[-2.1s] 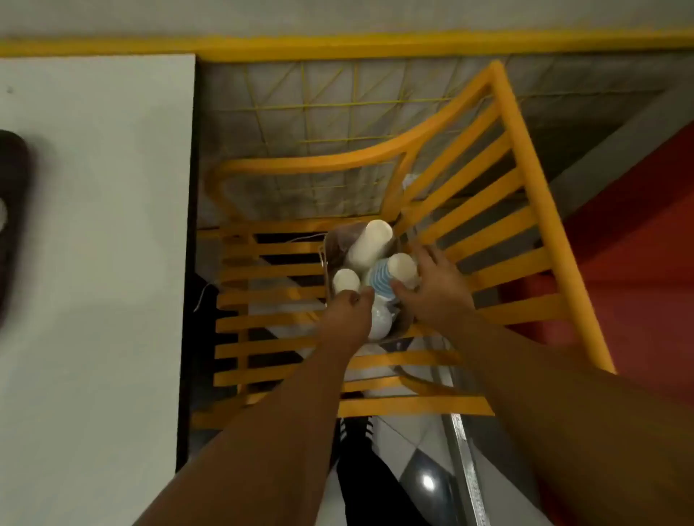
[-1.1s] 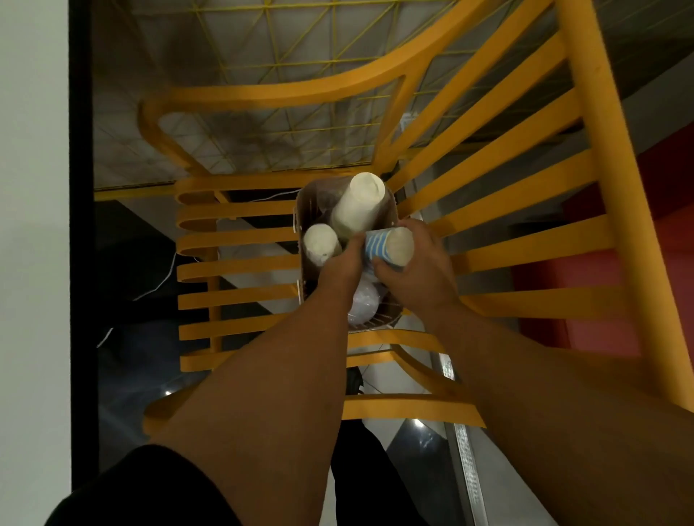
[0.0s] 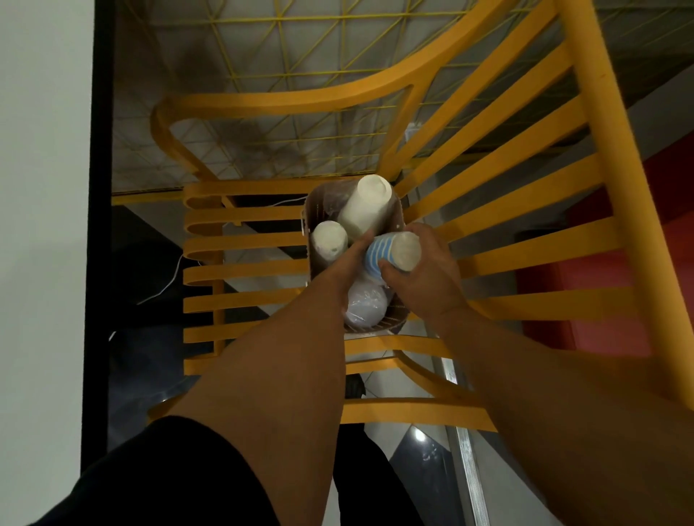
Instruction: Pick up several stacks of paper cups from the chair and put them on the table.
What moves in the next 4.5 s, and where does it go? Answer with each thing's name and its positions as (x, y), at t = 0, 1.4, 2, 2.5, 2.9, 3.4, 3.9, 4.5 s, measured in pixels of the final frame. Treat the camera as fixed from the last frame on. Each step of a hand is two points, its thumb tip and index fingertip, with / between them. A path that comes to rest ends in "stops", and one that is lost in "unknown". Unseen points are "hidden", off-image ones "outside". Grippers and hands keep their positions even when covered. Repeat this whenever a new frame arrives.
wrapped stack of blue-striped cups: (390, 253) (399, 219) (403, 178) outside outside outside outside outside
left hand: (373, 237)/(387, 250) (372, 193)/(381, 226) (359, 168)/(394, 200) outside/(46, 171) outside outside outside (276, 340)/(277, 349)
right hand: (381, 264)/(404, 230) (391, 227)/(425, 173) (382, 181)/(436, 113) outside outside outside outside (340, 309)/(357, 283)

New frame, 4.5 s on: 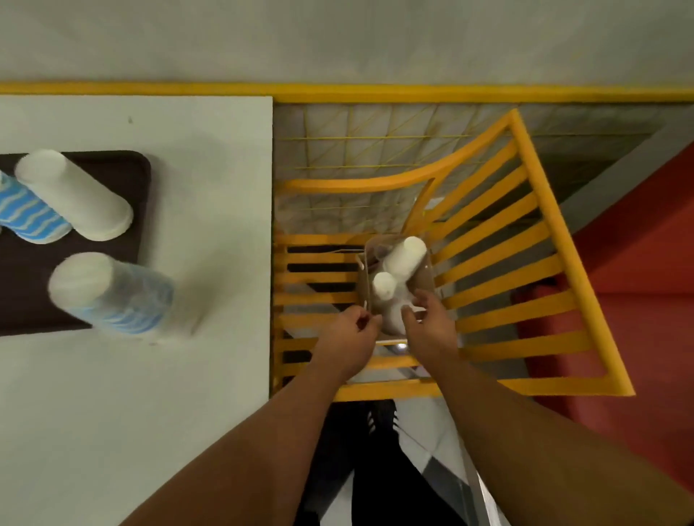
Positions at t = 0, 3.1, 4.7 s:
bag of translucent plastic cups: (398, 316) (429, 298) (51, 418)
left hand: (379, 313)/(374, 323) (416, 274)/(429, 290) outside/(73, 402)
right hand: (405, 306)/(412, 293) (447, 286)/(441, 268) (71, 364)/(43, 378)

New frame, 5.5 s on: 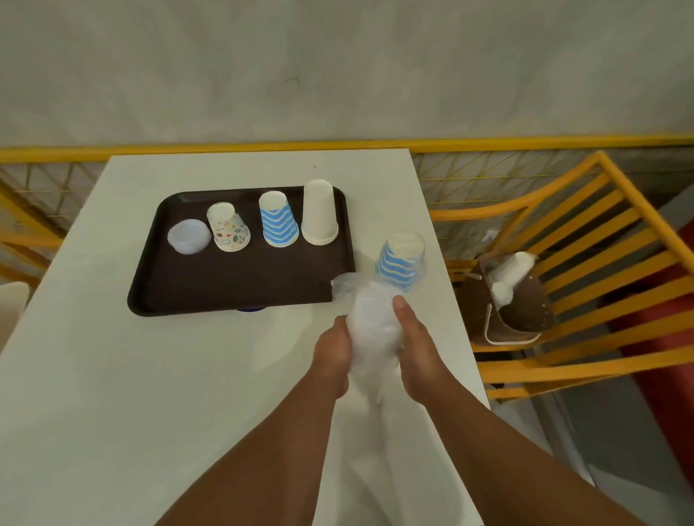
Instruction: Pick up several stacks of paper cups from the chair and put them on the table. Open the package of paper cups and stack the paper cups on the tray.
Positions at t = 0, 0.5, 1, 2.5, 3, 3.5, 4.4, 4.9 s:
bag of translucent plastic cups: (374, 325) (395, 327) (407, 325) hidden hidden hidden (407, 319) (407, 319)
wrapped stack of colorful patterned cups: (501, 295) (501, 295) (501, 295) (501, 295) (499, 301) (497, 308) (587, 170) (430, 85)
left hand: (347, 316)/(360, 326) (336, 312)/(345, 326) (397, 306)/(388, 303) (527, 274)/(513, 270) (510, 298)/(502, 286) (511, 304)/(504, 287) (628, 172)/(593, 158) (495, 76)/(430, 73)
right hand: (403, 302)/(387, 294) (412, 312)/(403, 307) (429, 301)/(418, 296) (542, 271)/(530, 278) (498, 293)/(485, 302) (492, 297)/(478, 299) (585, 173)/(552, 171) (461, 80)/(411, 111)

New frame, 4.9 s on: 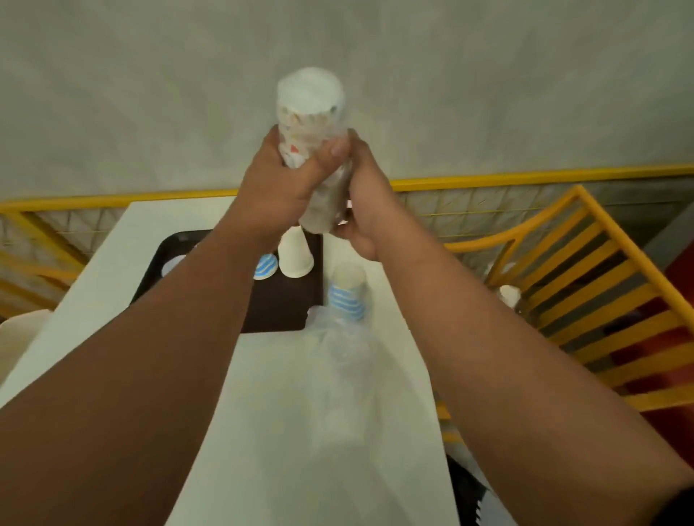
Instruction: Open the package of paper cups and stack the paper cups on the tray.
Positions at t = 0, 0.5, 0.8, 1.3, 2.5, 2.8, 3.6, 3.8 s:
wrapped stack of colorful patterned cups: (316, 146) (237, 338) (272, 356) (286, 327) stops
stack of tall white paper cups: (507, 296) (507, 296) (507, 296) (507, 296) (507, 296) (507, 296) (493, 309) (491, 308)
left hand: (344, 141)/(325, 135) (264, 364)/(248, 331) (293, 377)/(272, 342) (304, 342)/(283, 324) (502, 191)/(503, 200) (512, 274)/(507, 277) (505, 305)/(497, 289) (503, 305)/(494, 290)
right hand: (352, 140)/(312, 165) (258, 333)/(240, 342) (291, 354)/(274, 359) (300, 336)/(293, 341) (487, 223)/(476, 226) (531, 294)/(516, 300) (489, 316)/(478, 321) (487, 318)/(477, 318)

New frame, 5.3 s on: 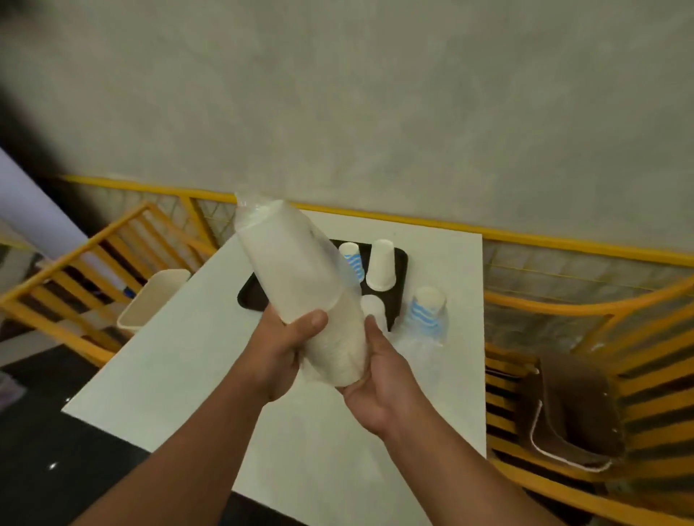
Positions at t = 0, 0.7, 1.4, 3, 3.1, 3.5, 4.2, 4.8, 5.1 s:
stack of tall white paper cups: (304, 293) (242, 296) (229, 297) (244, 325) (264, 331) (261, 335) stops
clear plastic cup sleeve: (301, 287) (236, 288) (228, 291) (241, 302) (266, 304) (236, 264) (245, 199) (240, 169) (258, 188)
left hand: (336, 314)/(333, 284) (235, 317)/(256, 299) (231, 305)/(248, 291) (242, 313)/(237, 286) (241, 304)/(235, 278) (231, 262)/(240, 257) (225, 146)/(237, 124) (195, 112)/(205, 119) (264, 198)/(267, 176)
right hand: (363, 318)/(339, 315) (270, 315)/(261, 330) (277, 343)/(274, 336) unknown

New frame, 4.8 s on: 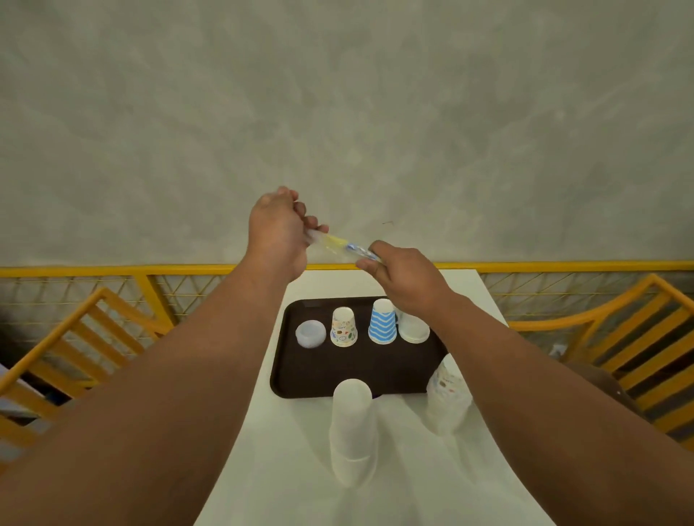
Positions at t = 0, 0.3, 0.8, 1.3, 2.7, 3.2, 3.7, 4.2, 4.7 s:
clear plastic cup sleeve: (342, 246) (360, 263) (348, 276) (349, 285) (339, 401) (340, 400) (345, 401) (345, 400) (329, 400)
left hand: (279, 190)/(295, 197) (372, 273)/(356, 249) (340, 278)/(325, 283) (330, 275)/(321, 295) (309, 424)/(314, 411) (320, 408)/(311, 411) (323, 405)/(318, 401) (325, 399)/(316, 397) (309, 405)/(306, 397)
right hand: (361, 257)/(375, 261) (360, 265)/(357, 254) (356, 277)/(370, 279) (366, 286)/(369, 284) (370, 461)/(371, 414) (363, 405)/(366, 410) (361, 398)/(365, 398) (360, 396)/(366, 387) (383, 411)/(379, 395)

